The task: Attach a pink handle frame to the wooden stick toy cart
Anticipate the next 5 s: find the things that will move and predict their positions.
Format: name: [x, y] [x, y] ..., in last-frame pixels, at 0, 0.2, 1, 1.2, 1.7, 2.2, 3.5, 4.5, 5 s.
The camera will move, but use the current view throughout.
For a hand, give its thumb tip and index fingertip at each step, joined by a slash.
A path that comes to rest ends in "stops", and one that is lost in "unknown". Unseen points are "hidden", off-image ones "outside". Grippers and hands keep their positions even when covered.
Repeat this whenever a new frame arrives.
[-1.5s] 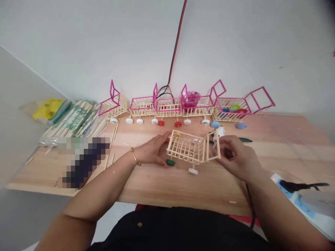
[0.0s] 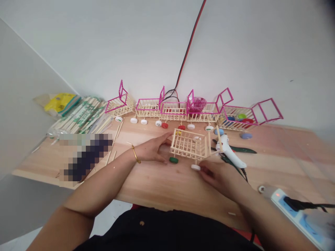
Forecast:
left hand: [168, 165]/[175, 132] [168, 164]/[175, 132] [170, 161]/[175, 132] [170, 160]/[174, 133] [172, 160]/[174, 130] [172, 161]/[175, 132] [174, 160]/[174, 132] stops
right hand: [201, 170]/[201, 174] [201, 168]/[201, 172] [198, 166]/[198, 170] [198, 166]/[198, 170] [197, 168]/[198, 170] [196, 167]/[196, 169] [197, 167]/[198, 170] [199, 166]/[202, 163] [196, 164]/[200, 159]

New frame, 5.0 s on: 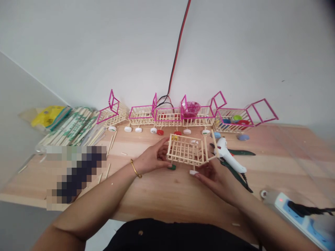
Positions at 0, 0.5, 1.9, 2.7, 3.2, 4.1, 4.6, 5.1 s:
plain wooden stick toy cart with bottle-cap wheels: [187, 151] [188, 150] [185, 149] [185, 149] [185, 150] [180, 147] stops
left hand: [173, 168]/[173, 137] [174, 165]/[174, 138] [171, 166]/[169, 136] [173, 165]/[171, 137] [174, 167]/[172, 137] [171, 127]/[167, 133] [175, 128]/[170, 131] [162, 134]/[160, 134]
right hand: [195, 173]/[198, 166] [196, 169]/[199, 168] [193, 167]/[196, 167] [195, 167]/[197, 168] [194, 168]/[197, 168] [196, 170]/[194, 156] stops

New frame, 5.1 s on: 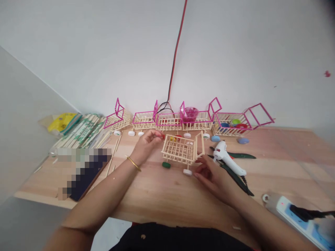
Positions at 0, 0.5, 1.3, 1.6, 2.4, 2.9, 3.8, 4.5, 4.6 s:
left hand: [162, 137]/[161, 137] [170, 165]/[168, 131] [172, 165]/[169, 131] [172, 165]/[168, 131] [172, 165]/[167, 131] [172, 170]/[167, 134] [174, 166]/[165, 132] [172, 161]/[166, 133] [172, 160]/[166, 133]
right hand: [196, 173]/[194, 160] [193, 176]/[195, 166] [191, 174]/[194, 170] [190, 174]/[192, 170] [196, 173]/[195, 167] [197, 170]/[195, 162] [196, 168]/[195, 164] [196, 170]/[193, 159] [196, 170]/[193, 157]

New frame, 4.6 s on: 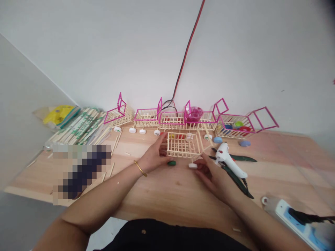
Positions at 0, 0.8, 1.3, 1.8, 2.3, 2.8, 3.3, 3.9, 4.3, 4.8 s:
left hand: [174, 160]/[169, 132] [173, 160]/[170, 133] [172, 160]/[170, 133] [173, 162]/[170, 132] [173, 161]/[170, 133] [173, 162]/[171, 134] [174, 160]/[174, 137] [174, 159]/[172, 136] stops
right hand: [198, 170]/[195, 158] [196, 170]/[194, 163] [197, 172]/[195, 158] [196, 174]/[193, 163] [196, 175]/[194, 165] [196, 175]/[194, 165] [196, 174]/[195, 166] [196, 175]/[195, 165] [197, 174]/[195, 158] [197, 176]/[195, 158]

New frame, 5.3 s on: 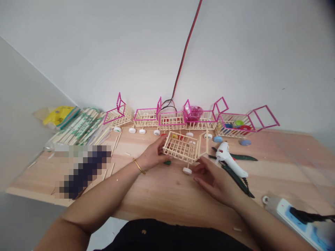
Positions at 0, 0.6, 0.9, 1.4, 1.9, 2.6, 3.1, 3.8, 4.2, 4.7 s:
right hand: [197, 176]/[194, 160] [197, 176]/[195, 158] [197, 176]/[195, 157] [197, 178]/[194, 162] [197, 177]/[194, 164] [197, 177]/[195, 161] [197, 176]/[195, 167] stops

